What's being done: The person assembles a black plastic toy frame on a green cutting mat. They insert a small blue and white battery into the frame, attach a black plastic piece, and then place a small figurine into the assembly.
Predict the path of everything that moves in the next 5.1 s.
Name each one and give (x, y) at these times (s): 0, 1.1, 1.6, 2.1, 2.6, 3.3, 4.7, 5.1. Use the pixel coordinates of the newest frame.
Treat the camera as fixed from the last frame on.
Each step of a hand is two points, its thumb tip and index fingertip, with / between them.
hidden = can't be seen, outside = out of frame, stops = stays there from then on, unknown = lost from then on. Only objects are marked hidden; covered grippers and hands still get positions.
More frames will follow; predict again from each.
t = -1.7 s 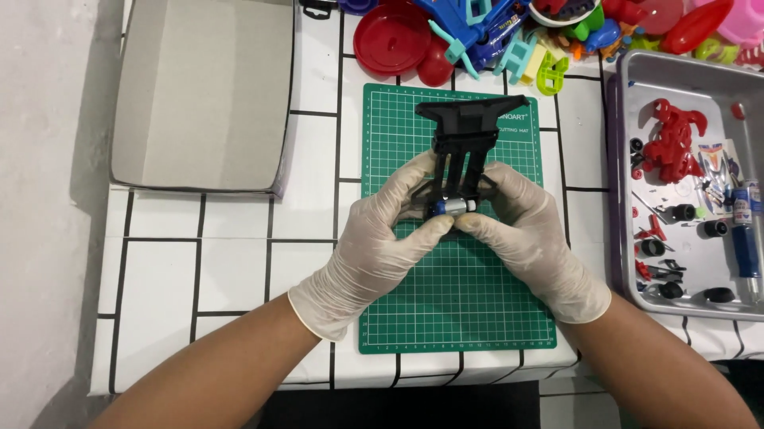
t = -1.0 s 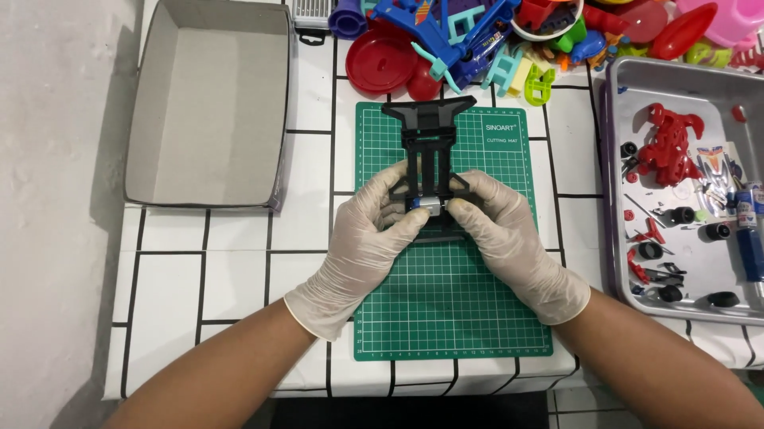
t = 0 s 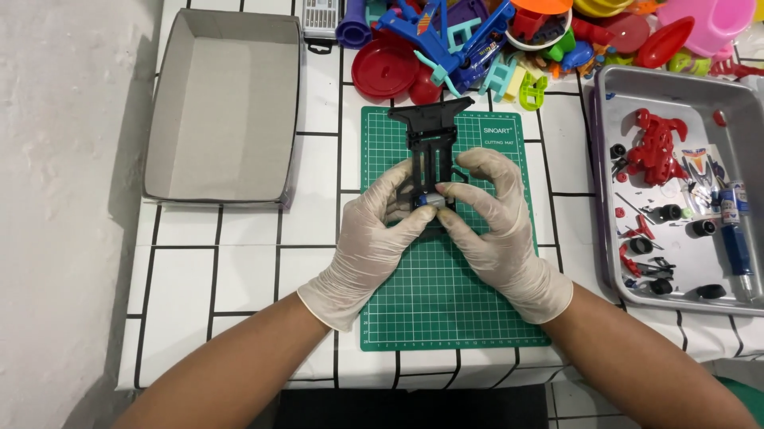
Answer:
black plastic toy car frame: (432, 164) (434, 167) (435, 177) (441, 162) (447, 168) (449, 177) stops
small blue and white battery: (431, 200) (435, 203) (434, 212) (439, 193) (447, 201) (448, 209) stops
left hand: (440, 207)/(423, 160) (438, 207)/(424, 164) (444, 217)/(428, 171) (453, 197)/(436, 149) (453, 204)/(439, 157) (458, 214)/(444, 158) (455, 220)/(447, 152) (457, 218)/(446, 150)
right hand: (438, 206)/(442, 185) (435, 211)/(440, 188) (477, 190)/(471, 173) (500, 177)/(489, 175) (663, 204)/(650, 192) (605, 155)/(608, 135) (465, 145)/(470, 150) (465, 147)/(472, 144)

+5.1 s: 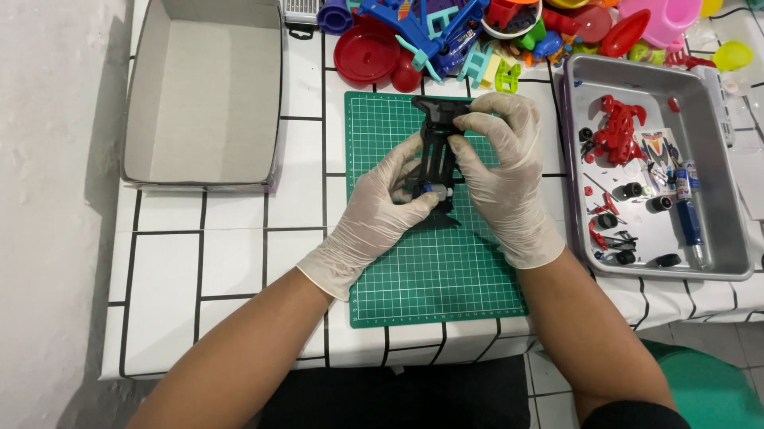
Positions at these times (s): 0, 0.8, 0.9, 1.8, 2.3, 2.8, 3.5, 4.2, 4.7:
black plastic toy car frame: (438, 160) (440, 162) (440, 163) (423, 195) (421, 211) (423, 214) (416, 205) stops
small blue and white battery: (437, 191) (439, 193) (440, 193) (424, 219) (425, 231) (422, 232) stops
left hand: (443, 196)/(431, 130) (443, 198)/(433, 131) (442, 198)/(432, 132) (421, 217)/(406, 180) (418, 226)/(404, 195) (403, 185)/(402, 162) (405, 184)/(410, 162) (388, 169)/(408, 157) (387, 170)/(408, 156)
right hand: (450, 127)/(456, 123) (454, 129)/(456, 132) (454, 130)/(457, 133) (476, 136)/(473, 117) (466, 137)/(466, 131) (466, 132)/(478, 159) (421, 177)/(420, 168) stops

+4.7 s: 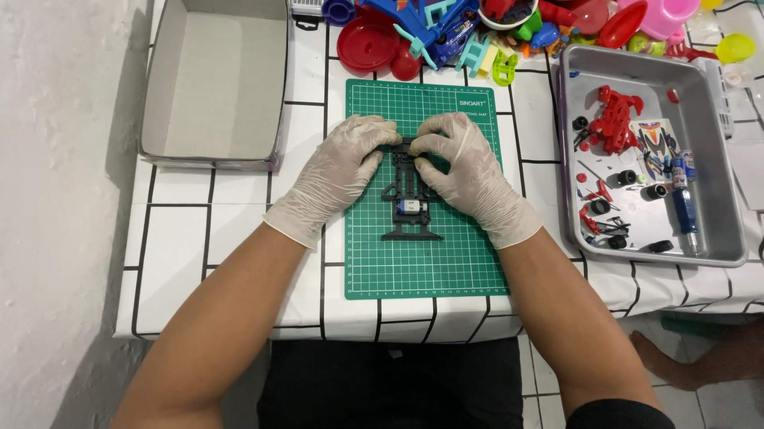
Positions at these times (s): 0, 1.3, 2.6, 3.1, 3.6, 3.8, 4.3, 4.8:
left hand: (381, 153)/(401, 139) (415, 174)/(380, 83) (389, 149)/(372, 83) (396, 148)/(364, 68) (393, 141)/(355, 63) (394, 139)/(363, 65) (394, 136)/(369, 66) (395, 133)/(372, 67)
right hand: (418, 160)/(410, 154) (476, 119)/(473, 112) (619, 218)/(606, 211) (612, 214)/(603, 196) (693, 194)/(678, 157) (654, 196)/(639, 163) (698, 173)/(681, 149) (661, 189)/(646, 178)

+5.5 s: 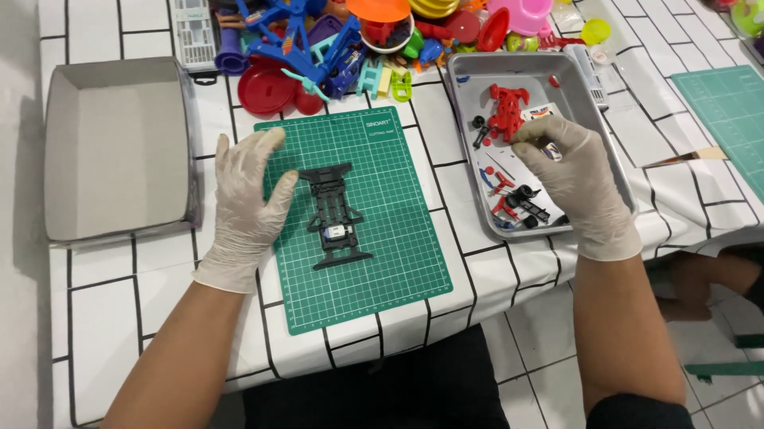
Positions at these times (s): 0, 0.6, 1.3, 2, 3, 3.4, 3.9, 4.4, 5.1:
left hand: (299, 173)/(281, 128) (316, 186)/(316, 165) (317, 180)/(316, 173) (309, 184)/(318, 170) (319, 190)/(317, 186) (320, 189)/(319, 188) (315, 187)/(321, 176) (311, 185)/(320, 182) (312, 188)/(323, 186)
right hand: (505, 149)/(510, 137) (313, 183)/(311, 177) (326, 177)/(328, 170) (334, 188)/(338, 189) (333, 189)/(333, 185) (335, 186)/(332, 181) (353, 177)/(339, 168) (361, 179)/(334, 178) (363, 175)/(335, 176)

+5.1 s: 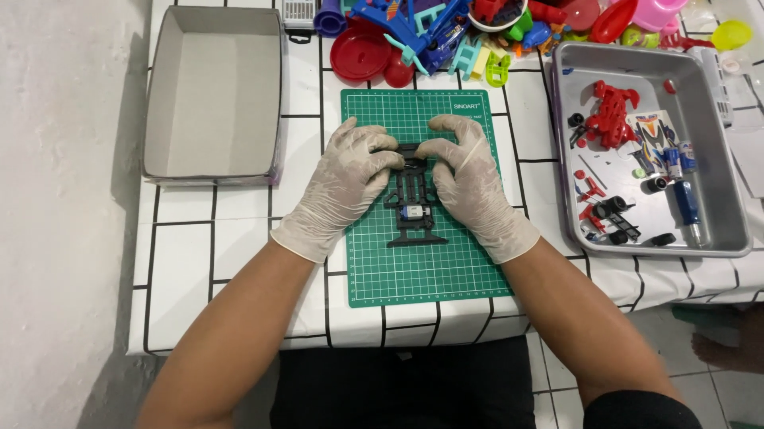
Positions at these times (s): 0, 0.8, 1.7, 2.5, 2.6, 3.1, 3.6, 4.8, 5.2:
small black plastic cover piece: hidden (642, 229) (640, 226) (425, 170) (424, 166) (412, 155) (406, 156) stops
left hand: (391, 165)/(403, 164) (395, 158)/(383, 103) (402, 159)/(393, 112) (413, 178)/(419, 149) (411, 173)/(417, 146) (406, 166)/(404, 146) (397, 163)/(398, 147) (395, 166)/(397, 155) (394, 164)/(396, 157)
right hand: (448, 160)/(420, 156) (524, 151)/(524, 173) (638, 218)/(632, 225) (433, 165)/(425, 173) (435, 162)/(426, 168) (424, 165)/(423, 151) (423, 160)/(422, 150) (423, 164)/(417, 153) (419, 163)/(415, 153)

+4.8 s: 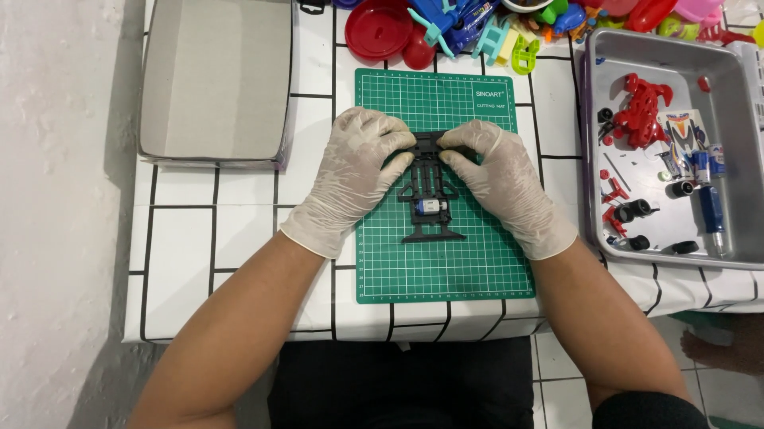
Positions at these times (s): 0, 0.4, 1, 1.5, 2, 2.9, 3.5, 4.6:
black plastic toy car frame: (427, 187) (429, 186) (430, 184) (425, 185) (420, 171) (418, 171) (427, 170) (420, 163)
small blue and white battery: (429, 206) (432, 204) (432, 203) (424, 204) (419, 195) (413, 195) (416, 191) (419, 190)
small black plastic cover piece: (426, 147) (425, 147) (425, 147) (426, 147) (424, 129) (422, 130) (431, 142) (422, 123)
left hand: (413, 154)/(416, 143) (413, 152)/(415, 144) (416, 151)/(411, 151) (410, 153)/(387, 114) (406, 135)/(402, 93) (404, 136)/(394, 97) (417, 152)/(414, 140) (412, 146)/(411, 123)
right hand: (444, 154)/(439, 142) (440, 153)/(436, 142) (444, 151)/(436, 144) (443, 158)/(446, 145) (435, 143)/(440, 133) (442, 144)/(433, 141) (455, 156)/(448, 146) (424, 147)/(436, 96)

